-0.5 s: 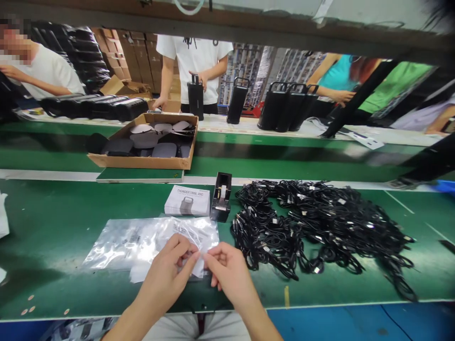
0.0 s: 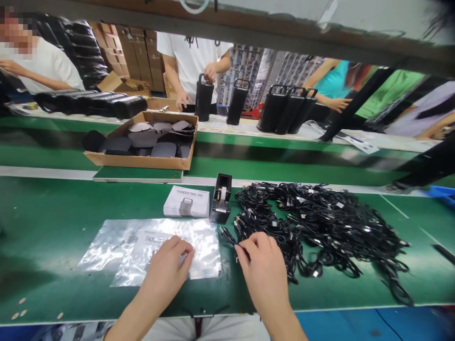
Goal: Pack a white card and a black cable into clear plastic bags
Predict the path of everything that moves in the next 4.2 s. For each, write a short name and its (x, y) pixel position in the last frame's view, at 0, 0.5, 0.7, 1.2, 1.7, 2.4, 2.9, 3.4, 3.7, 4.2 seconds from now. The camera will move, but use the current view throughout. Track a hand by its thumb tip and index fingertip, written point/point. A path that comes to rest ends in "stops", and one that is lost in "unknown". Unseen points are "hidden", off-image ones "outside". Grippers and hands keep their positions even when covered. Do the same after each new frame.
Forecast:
white printed card: (162, 250) (168, 251) (165, 252) (140, 262) (172, 282) (179, 247) (186, 241) (185, 239) stops
coiled black cable: (233, 242) (197, 245) (186, 255) (150, 261) (157, 306) (174, 254) (181, 252) stops
clear plastic bag: (151, 259) (160, 259) (160, 263) (140, 267) (170, 291) (179, 249) (187, 242) stops
left hand: (192, 251)/(192, 257) (195, 251)/(196, 256) (195, 247)/(197, 252) (155, 221)/(156, 232) (177, 256)/(190, 239) (169, 224)/(177, 231) (175, 226)/(183, 224) (183, 226)/(183, 235) (180, 226)/(179, 234) (180, 226)/(180, 234)
right hand: (240, 246)/(241, 251) (209, 248)/(207, 251) (198, 246)/(196, 264) (162, 263)/(173, 255) (183, 280)/(185, 261) (210, 227)/(215, 228) (210, 225)/(197, 226) (231, 204)/(226, 199) (217, 200)/(218, 207) (215, 232)/(216, 242)

